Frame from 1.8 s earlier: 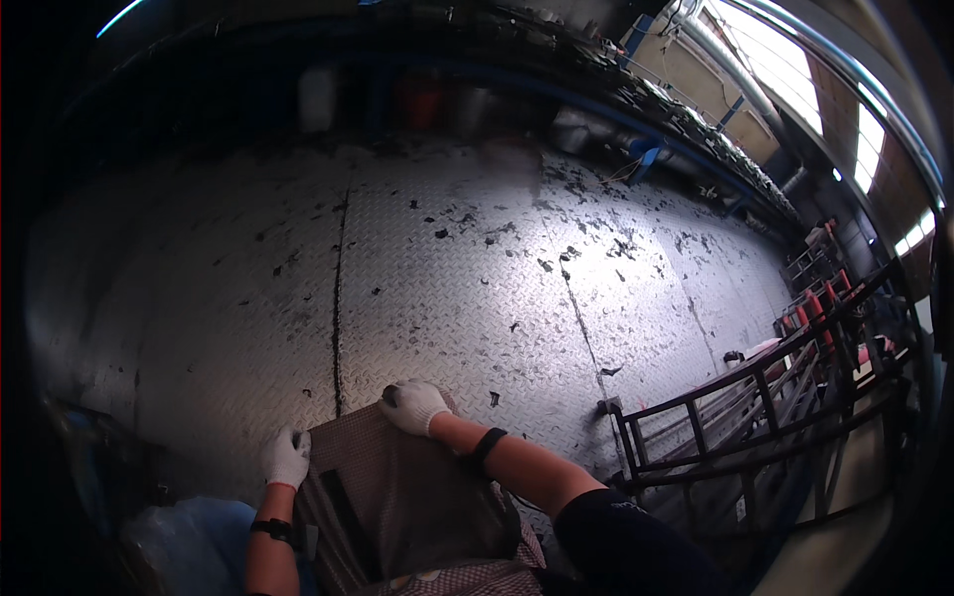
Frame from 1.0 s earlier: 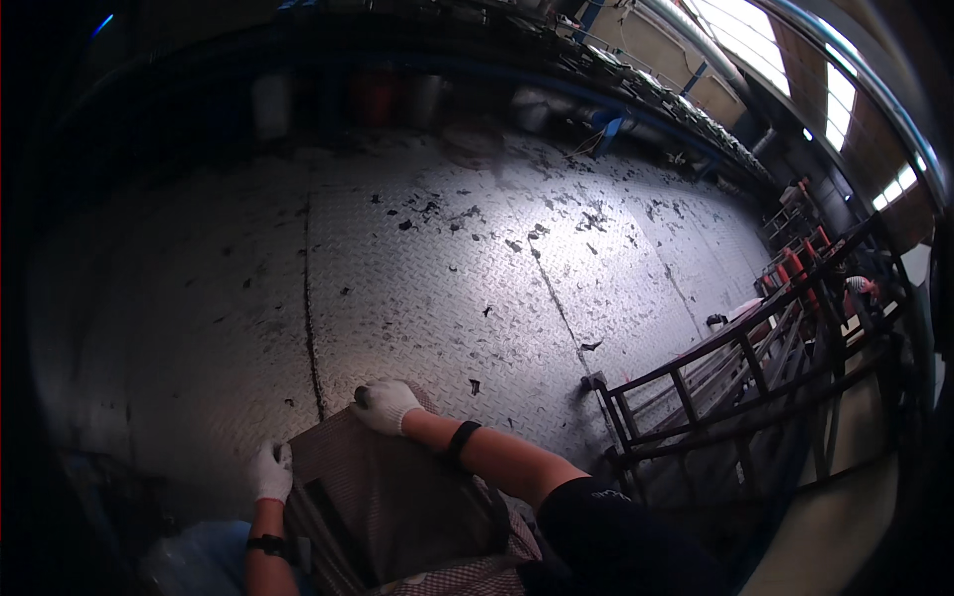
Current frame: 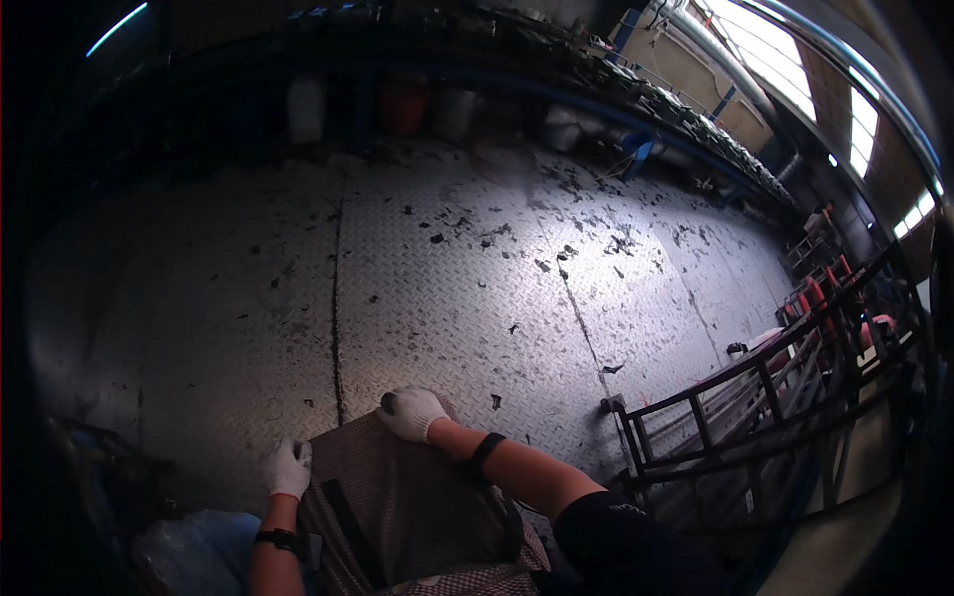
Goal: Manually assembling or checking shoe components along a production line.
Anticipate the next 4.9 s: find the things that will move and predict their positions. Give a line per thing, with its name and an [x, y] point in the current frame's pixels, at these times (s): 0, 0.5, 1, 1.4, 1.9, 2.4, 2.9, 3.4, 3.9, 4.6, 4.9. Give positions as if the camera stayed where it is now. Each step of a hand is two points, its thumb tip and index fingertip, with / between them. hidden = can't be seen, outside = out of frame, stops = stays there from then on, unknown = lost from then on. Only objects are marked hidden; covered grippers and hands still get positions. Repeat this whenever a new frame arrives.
left hand: [305, 447]/[299, 449] [304, 446]/[299, 449] [305, 447]/[300, 448] [302, 443]/[294, 443] [319, 430]/[308, 430] [340, 419]/[329, 420] [313, 422]/[311, 421] [274, 393]/[273, 385] [360, 293]/[378, 290] [393, 314]/[393, 309] [404, 302]/[392, 294]
right hand: [380, 411]/[392, 410] [380, 410]/[395, 409] [380, 410]/[393, 409] [375, 413]/[388, 412] [389, 410]/[397, 408] [416, 405]/[424, 405] [400, 411]/[408, 406] [420, 378]/[426, 377] [388, 277]/[372, 282] [395, 288]/[380, 304] [415, 289]/[394, 303]

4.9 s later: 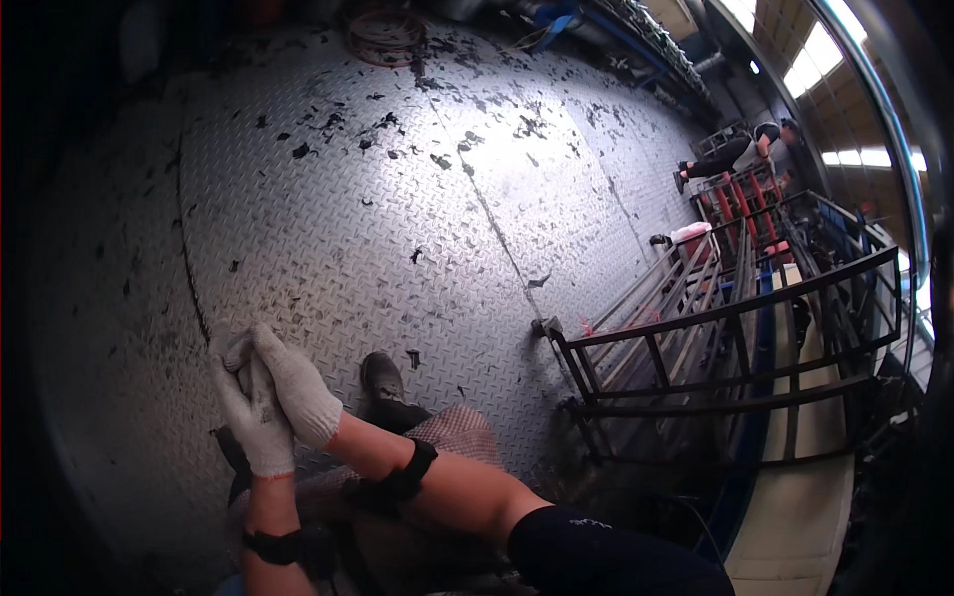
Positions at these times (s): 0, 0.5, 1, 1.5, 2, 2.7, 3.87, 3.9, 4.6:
left hand: [252, 356]/[232, 328] [259, 350]/[225, 313] [219, 358]/[212, 324] [211, 370]/[207, 338] [201, 383]/[213, 335] [205, 365]/[228, 337] [223, 355]/[239, 343] [223, 355]/[239, 343] unknown
right hand: [260, 326]/[238, 358] [238, 337]/[229, 350] [223, 348]/[219, 356] [211, 381]/[211, 369] [207, 374]/[206, 381] [217, 354]/[213, 374] [230, 340]/[224, 356] stops

